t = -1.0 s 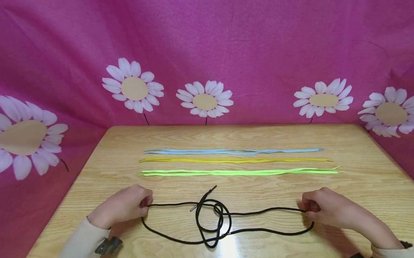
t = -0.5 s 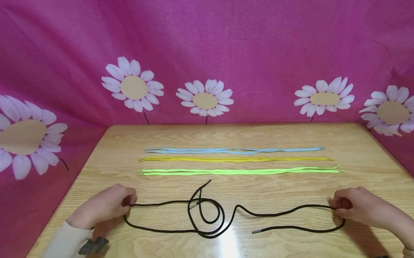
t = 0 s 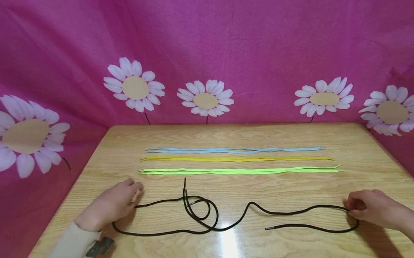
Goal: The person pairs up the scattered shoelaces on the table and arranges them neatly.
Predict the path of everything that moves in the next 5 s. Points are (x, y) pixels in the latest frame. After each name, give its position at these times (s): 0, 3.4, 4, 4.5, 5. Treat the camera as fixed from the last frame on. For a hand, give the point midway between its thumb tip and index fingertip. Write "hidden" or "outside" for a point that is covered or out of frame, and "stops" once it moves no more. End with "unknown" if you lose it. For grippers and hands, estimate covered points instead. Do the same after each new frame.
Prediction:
black shoelace: (304, 211) (246, 183) (248, 187) (250, 186) (252, 188)
left hand: (147, 198) (125, 175) (116, 180) (114, 180) (117, 183)
right hand: (345, 207) (374, 184) (383, 184) unknown

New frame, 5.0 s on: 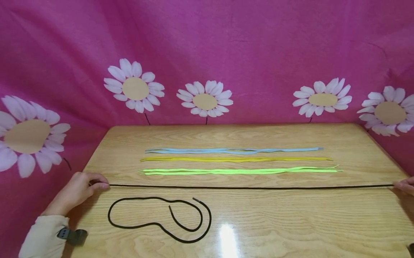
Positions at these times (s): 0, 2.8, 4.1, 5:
left hand: (117, 184) (125, 187) (171, 207) (176, 209)
right hand: (392, 179) (357, 168) (250, 179) (229, 188)

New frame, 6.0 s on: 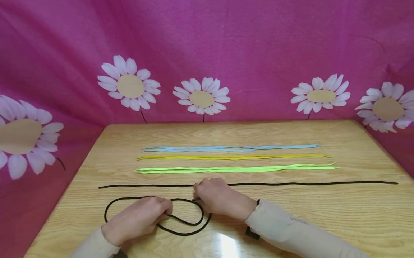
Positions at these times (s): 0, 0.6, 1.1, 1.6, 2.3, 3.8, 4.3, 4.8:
black shoelace: (120, 199) (119, 198) (123, 205) (113, 223) (136, 227) (247, 207) (247, 198) (251, 191)
left hand: (170, 212) (168, 208) (155, 203) (137, 196) (107, 193) (102, 191) (111, 192) (120, 190)
right hand: (202, 197) (207, 193) (224, 187) (238, 189) (279, 202) unknown

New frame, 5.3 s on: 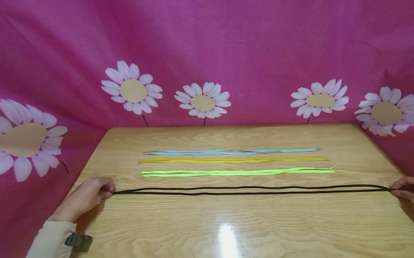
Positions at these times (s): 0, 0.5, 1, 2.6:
right hand: (382, 184) (381, 187) (378, 188) (385, 194)

